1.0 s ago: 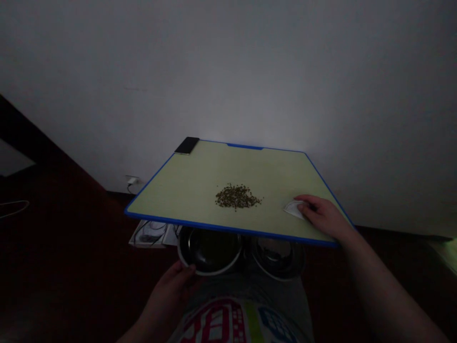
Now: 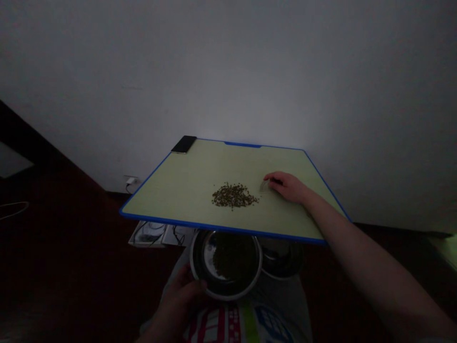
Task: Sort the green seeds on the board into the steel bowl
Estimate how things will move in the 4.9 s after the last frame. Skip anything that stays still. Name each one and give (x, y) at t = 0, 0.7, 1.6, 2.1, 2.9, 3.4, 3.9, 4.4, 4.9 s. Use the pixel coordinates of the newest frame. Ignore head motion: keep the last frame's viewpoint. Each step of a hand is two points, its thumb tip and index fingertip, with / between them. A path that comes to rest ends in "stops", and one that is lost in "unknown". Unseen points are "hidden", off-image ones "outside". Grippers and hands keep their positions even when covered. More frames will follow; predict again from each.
clear plastic scraper: (265, 186) (267, 191) (266, 192) (268, 196) (264, 192) (264, 195) (265, 194) (265, 196) (260, 197)
right hand: (270, 184)/(262, 181) (272, 187)/(265, 186) (271, 188)/(263, 187) (272, 191)/(264, 190) (269, 188)/(261, 186) (268, 192)/(261, 190) (269, 193)/(262, 190) (268, 193)/(261, 191) (264, 195)/(257, 192)

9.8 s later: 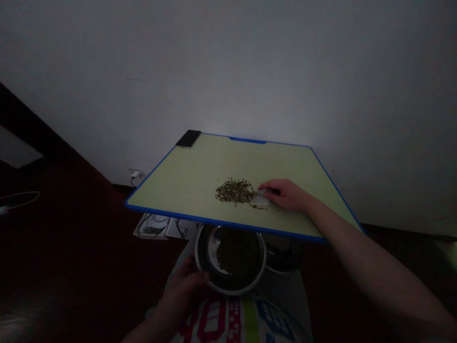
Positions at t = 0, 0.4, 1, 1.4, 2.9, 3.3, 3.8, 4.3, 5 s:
clear plastic scraper: (260, 197) (259, 200) (261, 200) (257, 200) (258, 203) (287, 213) (259, 213) (252, 211) (244, 208)
right hand: (263, 194)/(256, 192) (265, 196)/(256, 193) (263, 195)/(256, 192) (262, 197)/(254, 194) (264, 202)/(260, 197) (291, 213)/(289, 209) (263, 209)/(263, 207) (256, 206)/(255, 204) (250, 203)/(245, 197)

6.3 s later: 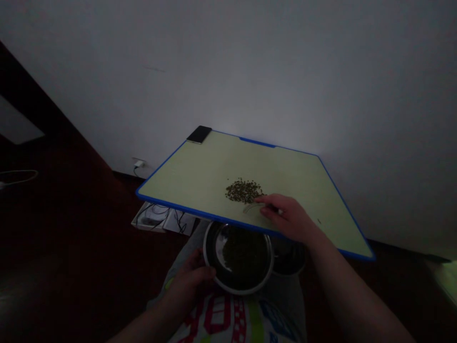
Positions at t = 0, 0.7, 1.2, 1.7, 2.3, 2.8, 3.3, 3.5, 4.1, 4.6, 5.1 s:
clear plastic scraper: (253, 211) (269, 200) (265, 201) (264, 201) (262, 201) (261, 201) (260, 204) (260, 202) (255, 199) (254, 201) (252, 204)
left hand: (216, 271)/(216, 243) (215, 271)/(220, 254) (216, 271)/(221, 253) stops
right hand: (262, 208)/(252, 203) (278, 200)/(275, 203) (274, 204)/(270, 205) (273, 203)/(268, 204) (272, 203)/(268, 205) (270, 202)/(264, 202) (269, 205)/(263, 204) (270, 204)/(264, 203) (263, 201)/(258, 199) (263, 204)/(256, 203) (261, 206)/(254, 205)

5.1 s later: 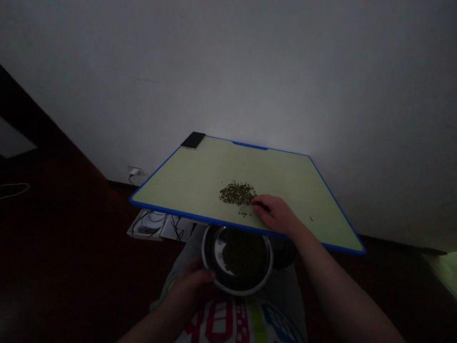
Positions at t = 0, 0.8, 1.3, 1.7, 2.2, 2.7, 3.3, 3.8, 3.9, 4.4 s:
clear plastic scraper: (247, 206) (244, 213) (245, 217) (250, 213) (276, 189) (272, 191) (274, 190) (264, 197) (260, 199) (257, 200)
right hand: (255, 207)/(249, 207) (250, 211)/(242, 204) (251, 214)/(242, 209) (261, 210)/(252, 204) (282, 191)/(278, 183) (280, 196)/(275, 185) (280, 197)/(276, 185) (272, 204)/(265, 191) (271, 205)/(263, 194) (268, 206)/(259, 196)

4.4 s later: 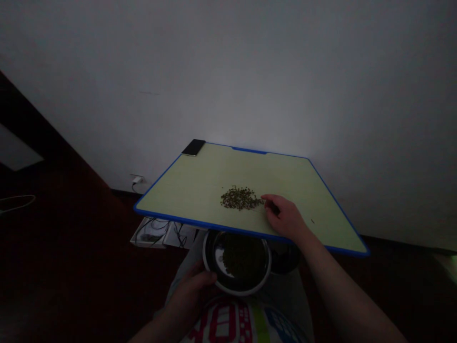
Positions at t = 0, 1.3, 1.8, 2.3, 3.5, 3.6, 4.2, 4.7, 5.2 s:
clear plastic scraper: (257, 204) (250, 204) (248, 203) (248, 203) (246, 205) (247, 205) (246, 207) (245, 205) (243, 212)
right hand: (269, 209)/(259, 199) (260, 210)/(250, 202) (260, 209)/(249, 200) (257, 208)/(246, 199) (259, 209)/(248, 203) (259, 209)/(248, 202) (258, 210)/(246, 205) (256, 209)/(245, 202) (254, 212)/(243, 207)

